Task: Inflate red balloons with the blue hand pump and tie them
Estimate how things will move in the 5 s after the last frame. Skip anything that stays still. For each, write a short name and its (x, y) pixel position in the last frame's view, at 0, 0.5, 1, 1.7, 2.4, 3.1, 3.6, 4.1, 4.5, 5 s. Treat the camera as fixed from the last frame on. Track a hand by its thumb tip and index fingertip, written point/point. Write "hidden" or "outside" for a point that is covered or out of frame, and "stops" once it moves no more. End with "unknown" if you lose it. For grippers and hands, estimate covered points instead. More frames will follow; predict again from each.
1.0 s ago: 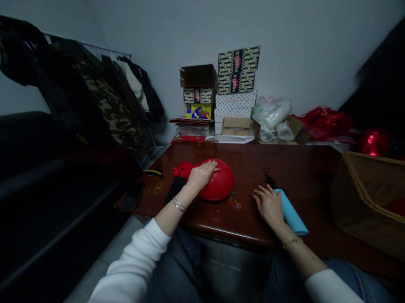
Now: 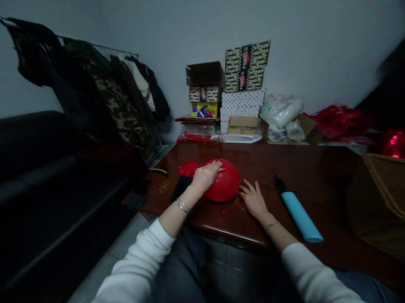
small rubber band: hidden (243, 192) (231, 172) (231, 171) (230, 175) (232, 179) hidden hidden hidden hidden
left hand: (221, 171)/(222, 165) (222, 171)/(224, 165) (225, 173)/(227, 166) (224, 174)/(228, 167) (224, 174)/(228, 168) (227, 178)/(230, 171) (226, 176)/(229, 170) (226, 175)/(227, 168) (219, 174)/(224, 166) (217, 172)/(222, 165)
right hand: (243, 195)/(238, 194) (249, 193)/(244, 193) (239, 175)/(234, 172) (238, 174)/(231, 171) (234, 180)/(231, 184) (230, 183)/(239, 188) (230, 178)/(230, 179) (230, 179)/(229, 168) (216, 177)/(219, 161) (217, 177)/(220, 161)

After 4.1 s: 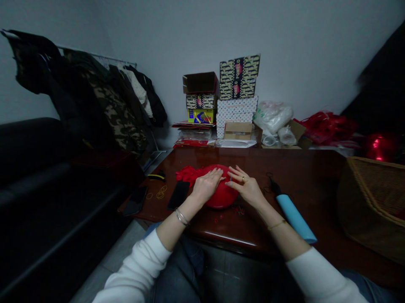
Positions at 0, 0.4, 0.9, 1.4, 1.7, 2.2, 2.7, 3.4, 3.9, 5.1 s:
inflated red balloon: (221, 187) (218, 189) (217, 189) (216, 189) (215, 188) (215, 186) (216, 189) (215, 191) stops
left hand: (222, 180)/(223, 173) (216, 178)/(220, 171) (214, 176)/(218, 170) (217, 178)/(221, 167) (212, 177)/(216, 173) (215, 182)/(216, 181) (218, 184)/(218, 184) (215, 183)/(215, 182) (216, 189)/(215, 187) (217, 191)/(216, 189)
right hand: (226, 183)/(225, 172) (213, 181)/(215, 166) (214, 182)/(216, 166) (215, 178)/(210, 173) (217, 180)/(211, 180) (219, 184)/(212, 184) (219, 185)/(213, 185) (218, 186)/(212, 186) (213, 190)/(211, 193) (216, 191)/(210, 193)

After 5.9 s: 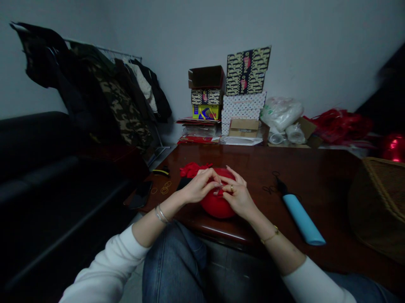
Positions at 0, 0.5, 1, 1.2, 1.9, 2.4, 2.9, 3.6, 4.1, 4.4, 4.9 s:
inflated red balloon: (220, 194) (221, 192) (219, 194) (220, 195) (221, 195) (221, 193) (227, 190) (226, 191) (227, 201) (226, 200) (224, 196)
left hand: (220, 183)/(219, 185) (218, 193)/(213, 193) (206, 184)/(213, 175) (207, 177)/(206, 169) (225, 195)/(225, 177) (224, 188)/(230, 181) (224, 192)/(229, 194) (223, 192)/(228, 193) (218, 185)/(224, 185) (219, 184)/(225, 181) (218, 181)/(219, 179)
right hand: (217, 191)/(215, 193) (219, 191)/(216, 192) (223, 187)/(219, 186) (221, 188)/(219, 187) (221, 186)/(220, 192) (225, 190)/(217, 185) (230, 188)/(220, 180) (233, 187)/(229, 190) (234, 190)/(239, 201) (231, 182)/(225, 173) (225, 177)/(226, 171)

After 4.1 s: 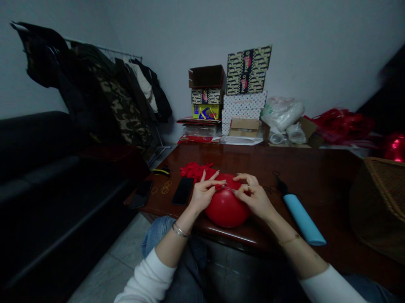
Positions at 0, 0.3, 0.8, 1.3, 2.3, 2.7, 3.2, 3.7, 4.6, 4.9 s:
inflated red balloon: (227, 201) (226, 200) (224, 195) (224, 192) stops
left hand: (218, 185)/(224, 185) (219, 184)/(225, 181) (218, 181)/(219, 179) (219, 182)/(221, 182) (220, 191)/(221, 189) (218, 193)/(221, 195) (218, 195)/(227, 199) (214, 193)/(217, 193) (218, 194)/(218, 196) (218, 193)/(220, 194)
right hand: (234, 190)/(239, 201) (231, 181)/(225, 173) (225, 177)/(226, 171) (226, 175)/(226, 170) (217, 189)/(216, 189) (216, 192)/(217, 194) stops

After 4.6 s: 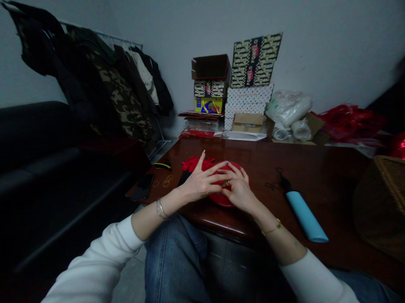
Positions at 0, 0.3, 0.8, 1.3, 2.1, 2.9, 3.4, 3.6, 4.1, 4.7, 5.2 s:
inflated red balloon: (227, 185) (228, 185) (227, 186) (226, 186) (222, 190) stops
left hand: (222, 189)/(221, 191) (222, 188)/(224, 189) (219, 189)/(219, 189) (220, 191)/(221, 188) (221, 199)/(219, 193) (221, 196)/(218, 194) (222, 196)/(220, 193) (221, 195)/(219, 195) (218, 192)/(215, 192) (214, 183)/(217, 175) (224, 186)/(225, 177)
right hand: (222, 189)/(220, 191) (221, 189)/(220, 191) (221, 189)/(219, 190) (220, 190)/(218, 191) (218, 198)/(219, 198) (219, 196)/(219, 199) (219, 196)/(220, 199) (219, 197)/(219, 199) (219, 195)/(219, 195) (223, 186)/(221, 183) (227, 184)/(224, 193)

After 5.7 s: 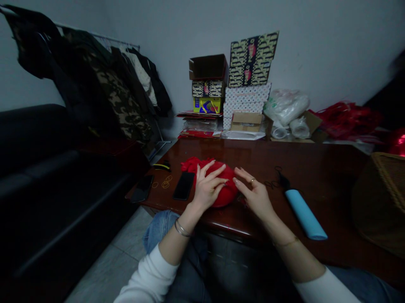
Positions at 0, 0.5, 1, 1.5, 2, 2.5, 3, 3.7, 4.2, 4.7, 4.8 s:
inflated red balloon: (218, 184) (212, 182) (205, 181) (207, 181) (216, 180) (220, 182) (220, 180) (223, 180) stops
left hand: (223, 182)/(227, 182) (222, 187)/(226, 187) (220, 184)/(222, 184) (221, 184)/(222, 186) (220, 186)/(223, 187) (218, 176)/(220, 175) (223, 186)/(224, 188) (225, 192)/(221, 169) (224, 184)/(220, 168) (229, 193)/(222, 170) (226, 187)/(221, 170)
right hand: (236, 182)/(233, 171) (233, 181)/(226, 179) (226, 186)/(222, 185) (228, 184)/(226, 182) (232, 180)/(230, 179) (226, 183)/(223, 174) (220, 194)/(232, 163) (223, 198)/(230, 166) unknown

